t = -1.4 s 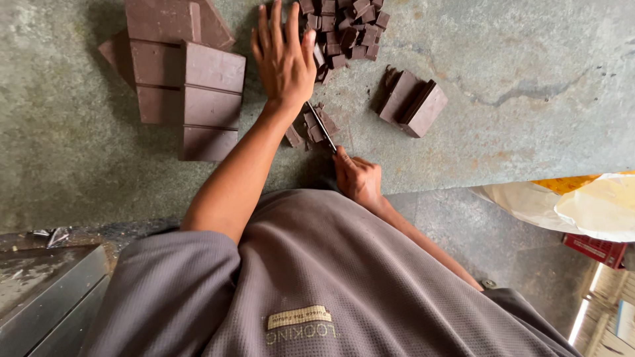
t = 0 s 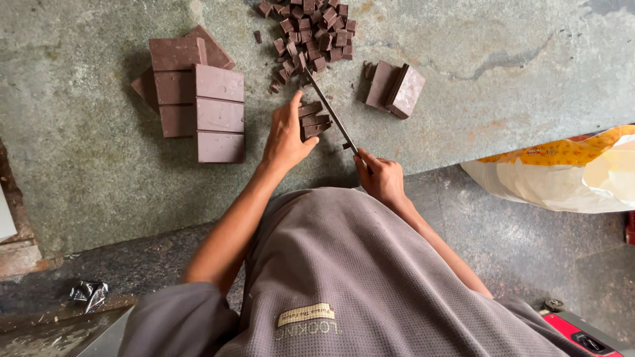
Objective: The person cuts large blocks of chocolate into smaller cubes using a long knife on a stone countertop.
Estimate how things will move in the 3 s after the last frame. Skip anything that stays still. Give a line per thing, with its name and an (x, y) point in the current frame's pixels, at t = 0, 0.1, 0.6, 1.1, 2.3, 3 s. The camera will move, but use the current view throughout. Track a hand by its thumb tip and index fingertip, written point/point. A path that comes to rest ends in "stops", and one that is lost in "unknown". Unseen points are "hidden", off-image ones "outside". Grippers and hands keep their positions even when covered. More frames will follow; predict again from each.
long knife: (334, 116) (333, 117) (311, 115) (305, 121) (304, 119) (295, 119)
bunch of chocolate strips: (313, 120) (315, 121) (302, 124) (298, 120) stops
left hand: (317, 140)/(298, 90) (319, 138)/(301, 91) (311, 141)/(284, 97) (284, 47)/(257, 28) (277, 45)/(260, 23) (277, 46)/(255, 24)
right hand: (358, 160)/(360, 150) (355, 160)/(356, 151) (335, 157)/(336, 147) (329, 158)/(328, 148) (325, 154)/(324, 142) (316, 152)/(317, 143)

